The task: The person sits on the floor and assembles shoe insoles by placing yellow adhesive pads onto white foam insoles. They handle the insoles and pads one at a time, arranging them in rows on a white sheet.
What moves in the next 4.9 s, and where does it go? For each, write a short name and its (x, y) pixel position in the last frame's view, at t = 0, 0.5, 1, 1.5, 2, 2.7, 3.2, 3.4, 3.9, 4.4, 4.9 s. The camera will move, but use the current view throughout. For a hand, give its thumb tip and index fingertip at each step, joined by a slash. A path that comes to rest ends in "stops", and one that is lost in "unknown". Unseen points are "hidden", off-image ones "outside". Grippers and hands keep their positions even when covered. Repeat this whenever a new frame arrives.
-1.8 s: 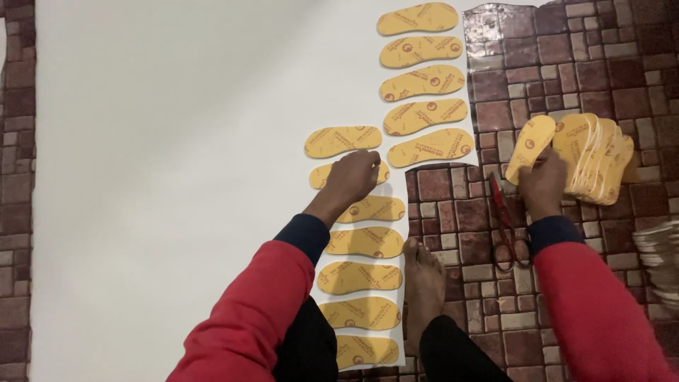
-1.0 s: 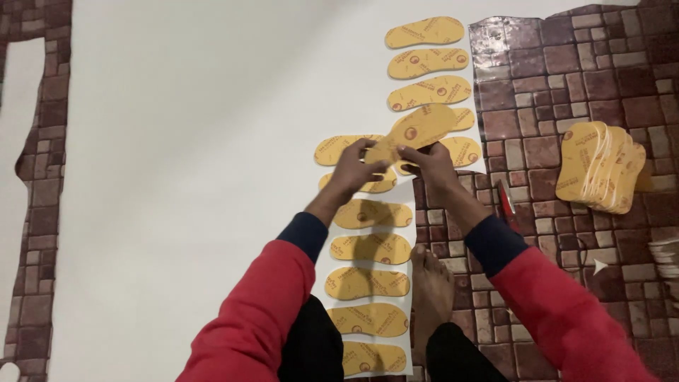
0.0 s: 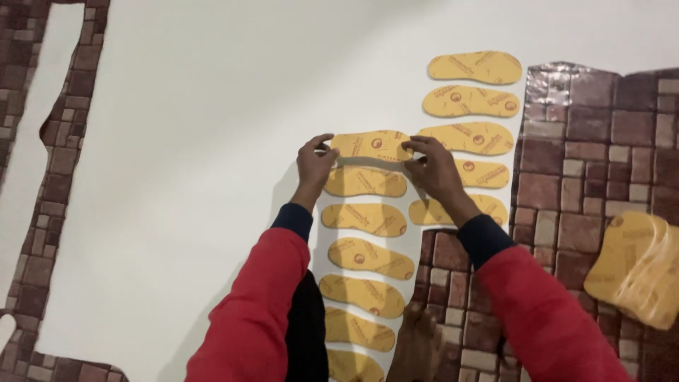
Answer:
left hand: (339, 152)/(335, 137) (332, 144)/(329, 139) (332, 144)/(327, 140) (333, 146)/(330, 139) (333, 148)/(331, 141) (330, 149)/(331, 143) (331, 149)/(330, 143) (330, 149)/(330, 143) (343, 152)/(340, 142) (561, 230)/(560, 216) (599, 260)/(593, 242)
right hand: (409, 164)/(403, 143) (401, 155)/(397, 140) (399, 154)/(397, 140) (401, 163)/(400, 144) (398, 164)/(406, 135) (400, 164)/(402, 142) (401, 163)/(399, 146) (401, 163)/(399, 145) (409, 165)/(405, 151) (585, 237)/(613, 220) (613, 272)/(641, 254)

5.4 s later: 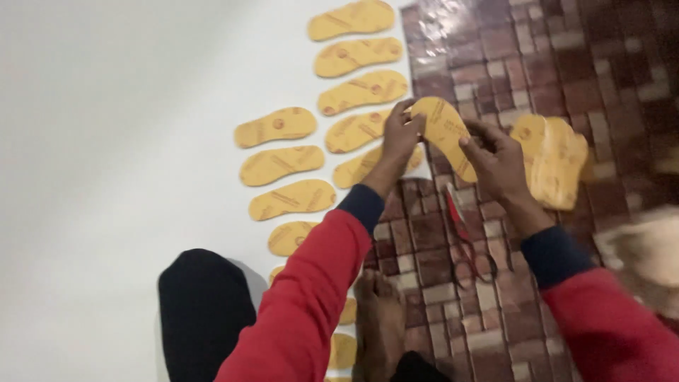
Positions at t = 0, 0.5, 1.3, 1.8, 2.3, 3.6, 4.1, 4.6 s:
yellow printed insole: (447, 135) (293, 102) (273, 92) stops
left hand: (425, 114)/(417, 99) (255, 105)/(249, 106) (234, 105)/(225, 99) (233, 107)/(227, 100) (232, 107)/(227, 101) (241, 108)/(227, 94) (481, 152)/(478, 146) (530, 181)/(515, 172)
right hand: (464, 140)/(469, 122) (321, 108)/(326, 81) (308, 96)/(304, 79) (304, 93)/(299, 79) (303, 93)/(298, 80) (326, 103)/(315, 88) (498, 147)/(515, 124) (525, 153)/(548, 125)

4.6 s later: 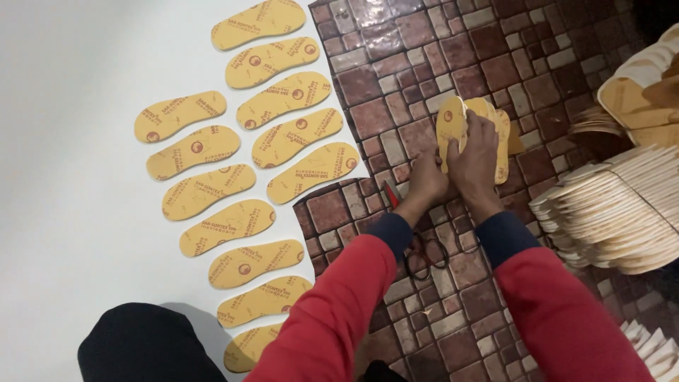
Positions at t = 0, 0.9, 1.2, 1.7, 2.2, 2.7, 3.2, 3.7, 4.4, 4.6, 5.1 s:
yellow printed insole: (451, 127) (334, 119) (284, 128) (255, 129) (194, 105) (163, 68) (164, 75) stops
yellow printed insole: hidden (337, 120) (290, 127) hidden hidden hidden hidden hidden hidden hidden hidden
white-backed foam insole: hidden (343, 119) (301, 125) hidden hidden hidden hidden hidden hidden hidden hidden
white-backed foam insole: hidden (345, 121) (306, 126) (315, 153) stops
left hand: (462, 167)/(449, 159) (352, 146)/(328, 121) (302, 139)/(283, 120) (256, 155)/(247, 123) (174, 120)/(147, 114) (125, 82)/(107, 74) (115, 90)/(115, 85) (117, 90)/(114, 86) (118, 91)/(115, 86) (119, 91)/(115, 85) (114, 100)/(110, 89)
right hand: (455, 139)/(470, 109) (330, 115)/(338, 91) (280, 126)/(289, 88) (242, 93)/(259, 80) (242, 94)/(233, 72) (208, 73)/(194, 56) (197, 78)/(187, 60) (197, 76)/(185, 59) (196, 75)/(185, 57) (202, 79)/(191, 63) (253, 81)/(242, 67)

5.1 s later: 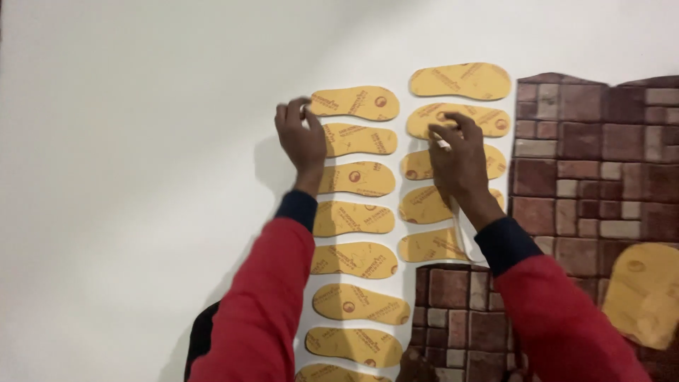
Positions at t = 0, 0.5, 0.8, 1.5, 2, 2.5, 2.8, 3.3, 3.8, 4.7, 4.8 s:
yellow printed insole: hidden hidden (445, 217) (459, 241) (468, 221) (489, 225) (437, 233) (414, 200) (381, 104) (356, 59) (356, 59)
white-backed foam insole: hidden hidden (438, 213) (441, 234) (424, 230) (400, 252) stops
white-backed foam insole: (467, 233) (466, 199) (457, 215) (455, 232) stops
left hand: (306, 112)/(309, 103) (450, 216)/(452, 202) (433, 226)/(433, 188) (421, 223)/(416, 198) (417, 220)/(404, 204) (395, 227)/(400, 208) (412, 216)/(407, 189) (379, 194)/(369, 183) (348, 112)/(340, 104) (320, 66)/(314, 60) (320, 65)/(315, 59)
right hand: (433, 139)/(431, 124) (451, 224)/(477, 182) (438, 240)/(458, 195) (452, 243)/(449, 200) (476, 215)/(466, 179) (480, 225)/(482, 196) (441, 247)/(439, 212) (447, 222)/(458, 189) (425, 124)/(425, 99) (386, 74)/(390, 63) (386, 74)/(390, 63)

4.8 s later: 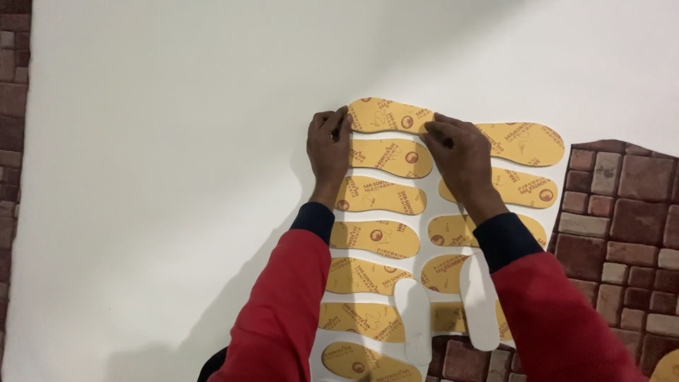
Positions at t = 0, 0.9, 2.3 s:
left hand: (350, 117)/(345, 108) (350, 117)/(345, 109) (350, 161)/(332, 137)
right hand: (422, 137)/(428, 125) (425, 136)/(428, 124) (453, 246)/(477, 218)

